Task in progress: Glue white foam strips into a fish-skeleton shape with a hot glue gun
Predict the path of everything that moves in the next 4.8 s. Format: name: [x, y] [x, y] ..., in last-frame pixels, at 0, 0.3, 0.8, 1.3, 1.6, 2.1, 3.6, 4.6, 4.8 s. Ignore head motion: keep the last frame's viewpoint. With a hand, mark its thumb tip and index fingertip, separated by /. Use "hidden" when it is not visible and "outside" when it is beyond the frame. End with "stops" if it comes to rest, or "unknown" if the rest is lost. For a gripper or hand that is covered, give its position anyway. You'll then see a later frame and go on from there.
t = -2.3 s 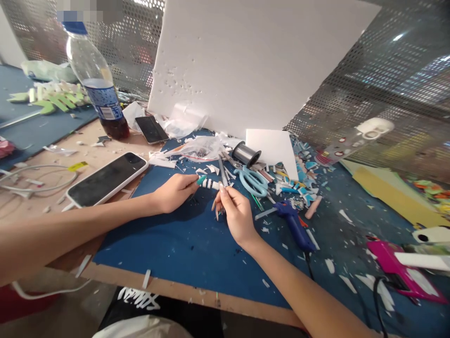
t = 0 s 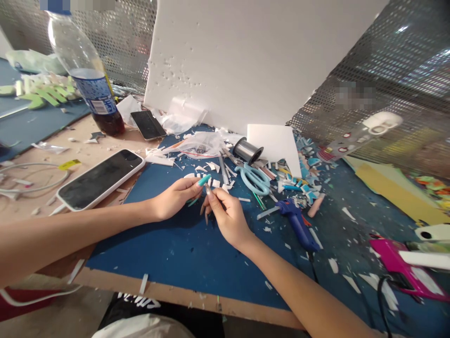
left hand: [209, 183]/[200, 196] [209, 184]/[203, 198] [209, 186]/[204, 201] [203, 175]/[192, 193] [202, 176]/[192, 193] [204, 177]/[193, 194] [210, 182]/[202, 198] [206, 177]/[191, 194] [208, 177]/[191, 194]

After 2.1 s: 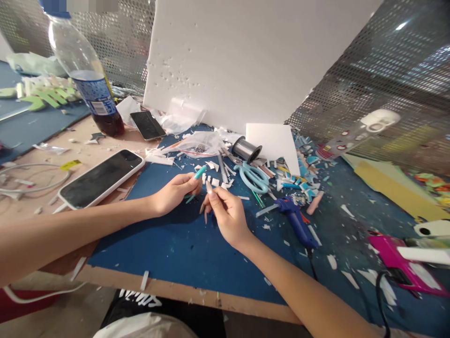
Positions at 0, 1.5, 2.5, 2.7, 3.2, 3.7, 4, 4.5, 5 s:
left hand: [203, 176]/[192, 192] [209, 180]/[201, 196] [204, 175]/[191, 193] stops

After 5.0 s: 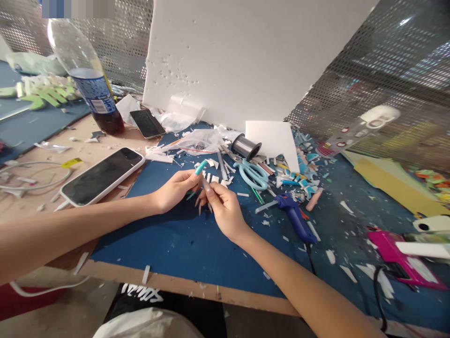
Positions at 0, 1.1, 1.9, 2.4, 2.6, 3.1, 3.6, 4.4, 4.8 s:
right hand: [206, 186]/[203, 201] [205, 185]/[202, 200] [205, 186]/[202, 201] [205, 185]/[203, 201] [205, 185]/[202, 201] [205, 185]/[202, 200] [215, 183]/[210, 200] [211, 186]/[207, 203] [210, 188]/[206, 204]

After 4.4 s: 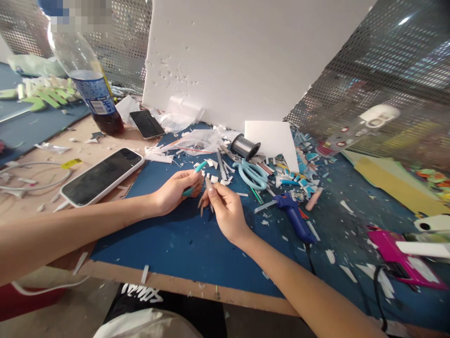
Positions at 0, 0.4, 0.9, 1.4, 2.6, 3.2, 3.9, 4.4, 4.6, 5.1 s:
left hand: [204, 170]/[191, 188] [204, 171]/[191, 187] [208, 176]/[198, 190] [212, 181]/[201, 196] [203, 170]/[193, 186] [204, 171]/[194, 186] [205, 172]/[196, 185] [204, 172]/[200, 182] stops

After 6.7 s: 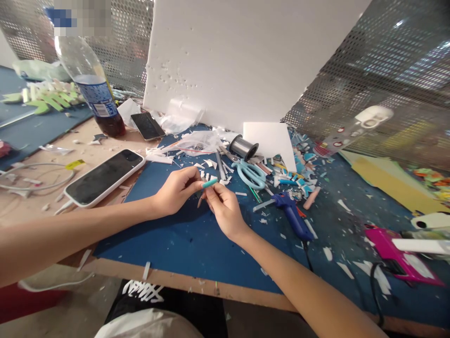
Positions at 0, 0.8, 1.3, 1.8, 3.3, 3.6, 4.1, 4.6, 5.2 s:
left hand: [207, 180]/[193, 187] [207, 187]/[195, 190] [204, 182]/[193, 189] [208, 189]/[200, 190] [202, 187]/[193, 196] [208, 200]/[198, 206] [213, 208]/[203, 210] [206, 192]/[200, 193] [200, 184]/[197, 190]
right hand: [207, 186]/[204, 199] [213, 182]/[208, 198] [208, 186]/[206, 200] [204, 190]/[209, 204] [218, 189]/[220, 193] [223, 219]/[228, 216] [212, 218]/[224, 215] [197, 206]/[196, 195] [204, 194]/[204, 199]

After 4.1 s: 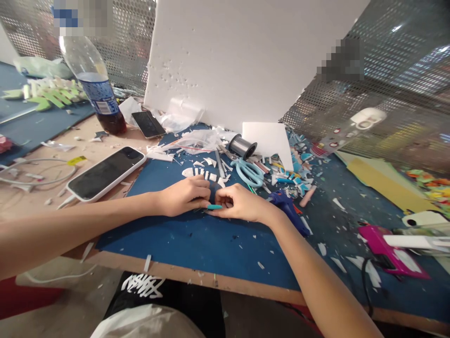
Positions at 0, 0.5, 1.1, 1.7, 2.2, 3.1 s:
blue hot glue gun: [290, 211] [290, 211] [290, 211] [288, 206] [290, 201] [256, 181]
left hand: [213, 203]/[202, 206] [206, 188]/[200, 189] [201, 180]/[197, 186] [203, 177]/[201, 184] [199, 171]/[199, 176] [194, 165]/[197, 170]
right hand: [212, 214]/[223, 210] [197, 202]/[196, 191] [204, 190]/[204, 195] [273, 210]/[288, 198] [284, 204]/[309, 197] [245, 182]/[244, 196]

